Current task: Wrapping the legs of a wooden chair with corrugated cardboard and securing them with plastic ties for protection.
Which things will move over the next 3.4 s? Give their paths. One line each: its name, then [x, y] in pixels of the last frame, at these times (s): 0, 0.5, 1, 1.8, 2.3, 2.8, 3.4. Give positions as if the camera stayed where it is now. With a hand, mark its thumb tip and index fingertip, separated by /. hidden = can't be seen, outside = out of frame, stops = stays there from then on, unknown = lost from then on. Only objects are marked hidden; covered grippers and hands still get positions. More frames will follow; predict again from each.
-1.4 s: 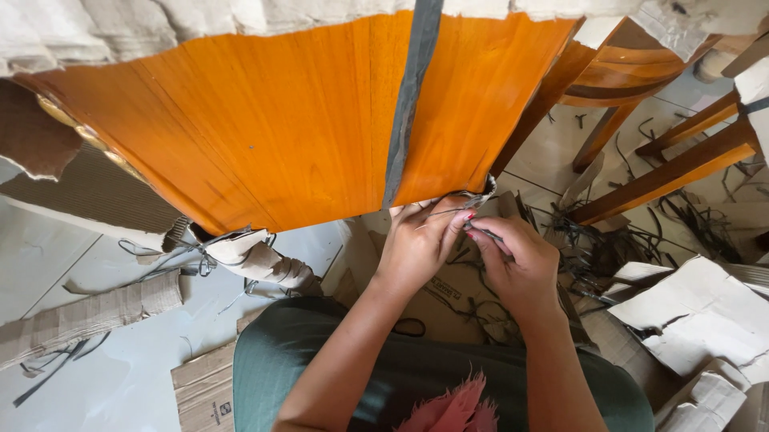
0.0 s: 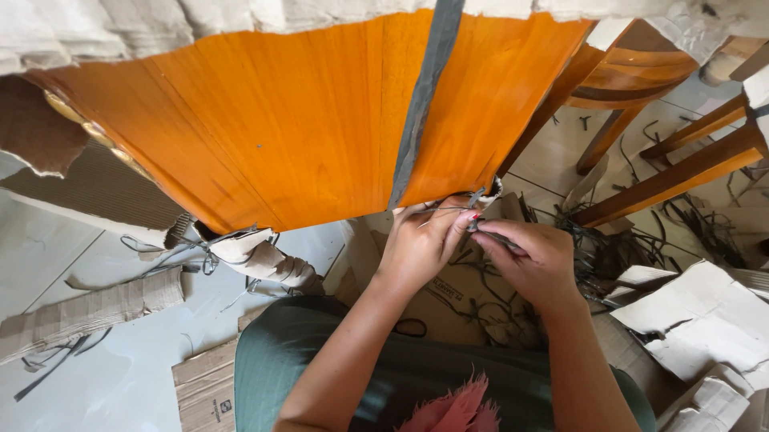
left hand: [477, 215]/[473, 214] [472, 212]/[472, 211] [460, 229]/[466, 202] [459, 216]/[438, 210] [455, 225]/[439, 215] [434, 222]/[422, 226] [442, 343]/[444, 324]
right hand: [480, 231]/[481, 227] [475, 225]/[482, 221] [487, 227]/[480, 220] [470, 223]/[464, 220] [468, 224]/[463, 217] [487, 215]/[493, 217] [482, 315]/[487, 312]

